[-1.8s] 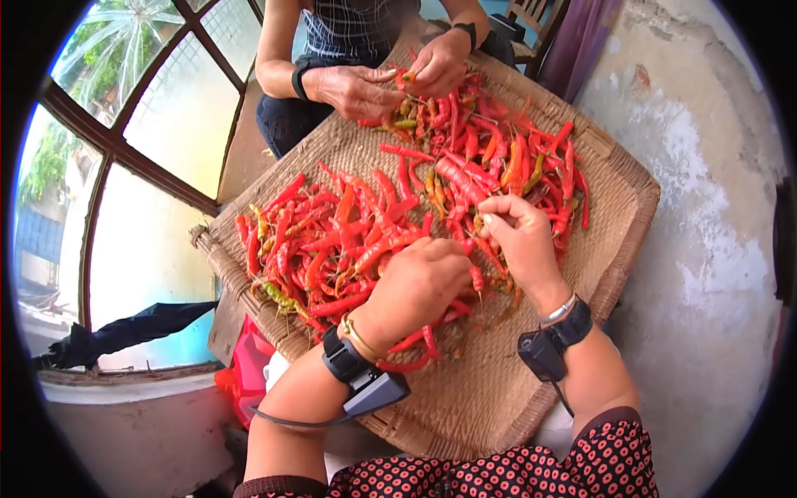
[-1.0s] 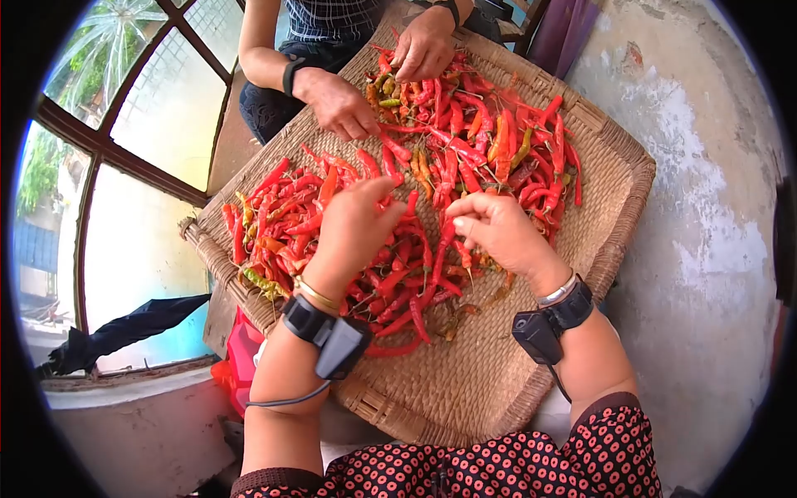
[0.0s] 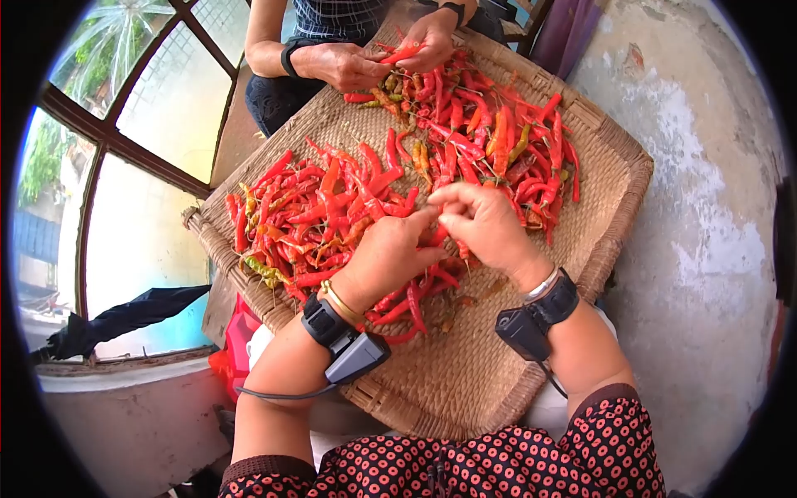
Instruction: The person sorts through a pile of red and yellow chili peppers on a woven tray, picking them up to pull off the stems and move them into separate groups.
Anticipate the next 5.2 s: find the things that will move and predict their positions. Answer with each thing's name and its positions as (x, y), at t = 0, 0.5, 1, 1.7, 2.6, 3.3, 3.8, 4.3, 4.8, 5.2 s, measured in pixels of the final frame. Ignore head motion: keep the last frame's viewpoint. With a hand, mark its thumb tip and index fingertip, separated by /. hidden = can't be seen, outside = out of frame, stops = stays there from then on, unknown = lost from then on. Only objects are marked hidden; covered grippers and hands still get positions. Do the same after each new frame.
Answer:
plump red chili pepper: hidden hidden (415, 202) (396, 105) hidden hidden hidden hidden hidden hidden
long red chili pepper: hidden hidden (443, 225) (449, 220) (389, 134) hidden hidden hidden hidden hidden
red chili pepper: hidden hidden hidden hidden hidden hidden hidden (460, 234) (431, 221) (387, 200)
left hand: (437, 251)/(434, 210) (405, 195)/(397, 167) (412, 222)/(405, 208) (400, 182)/(397, 144) (388, 166)/(386, 150) (392, 210)/(384, 183) (389, 217)/(385, 200) (391, 209)/(386, 201) (425, 233)/(422, 222) (391, 227)/(384, 220)
right hand: (446, 217)/(434, 199) (448, 236)/(441, 221) (452, 222)/(445, 216) (445, 220)/(444, 221) (477, 178)/(465, 175) (436, 256)/(441, 248) (465, 222)/(458, 221) (443, 216)/(439, 203) (451, 199)/(444, 200) (488, 194)/(482, 191)

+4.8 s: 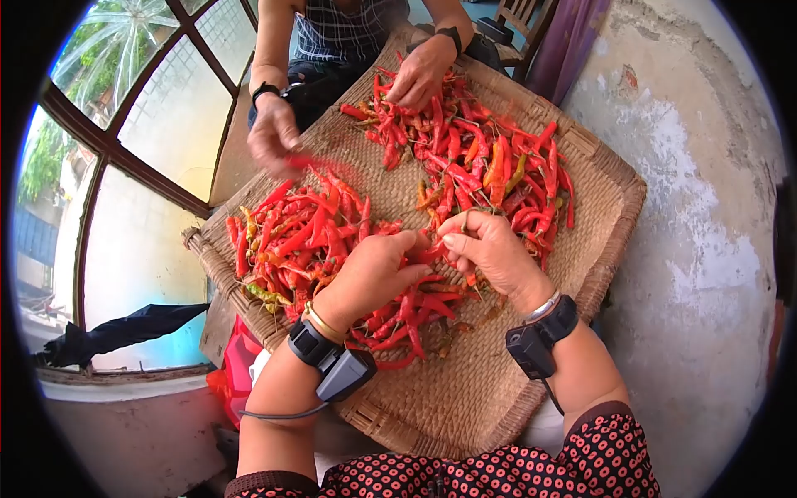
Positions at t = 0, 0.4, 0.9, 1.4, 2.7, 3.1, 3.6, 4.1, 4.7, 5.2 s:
red chili pepper: (430, 253) (387, 231) hidden hidden hidden hidden hidden hidden hidden hidden
bright red chili pepper: hidden (467, 265) (418, 252) (394, 243) hidden hidden hidden hidden hidden hidden
orange-red chili pepper: hidden hidden hidden (444, 224) (422, 255) hidden hidden hidden hidden hidden
glossy red chili pepper: hidden hidden hidden hidden hidden (437, 264) (439, 256) (418, 248) hidden hidden
orange chili pepper: hidden hidden hidden hidden hidden hidden (462, 289) (459, 272) (455, 251) (370, 187)
left hand: (424, 265)/(421, 253) (391, 258)/(384, 250) (403, 249)/(405, 242) (377, 259)/(364, 247) (410, 271)/(411, 259) (420, 282)/(420, 276) (438, 286)/(433, 282) (418, 251)/(415, 234) (450, 291)/(441, 280) (407, 219)/(413, 211)
right hand: (450, 232)/(442, 233) (485, 227)/(479, 223) (438, 247)/(423, 241) (469, 229)/(459, 215) (442, 235)/(437, 219) (449, 245)/(447, 250) (460, 225)/(453, 229) (457, 299)/(471, 286) (450, 250)/(453, 253) (465, 257)/(477, 248)

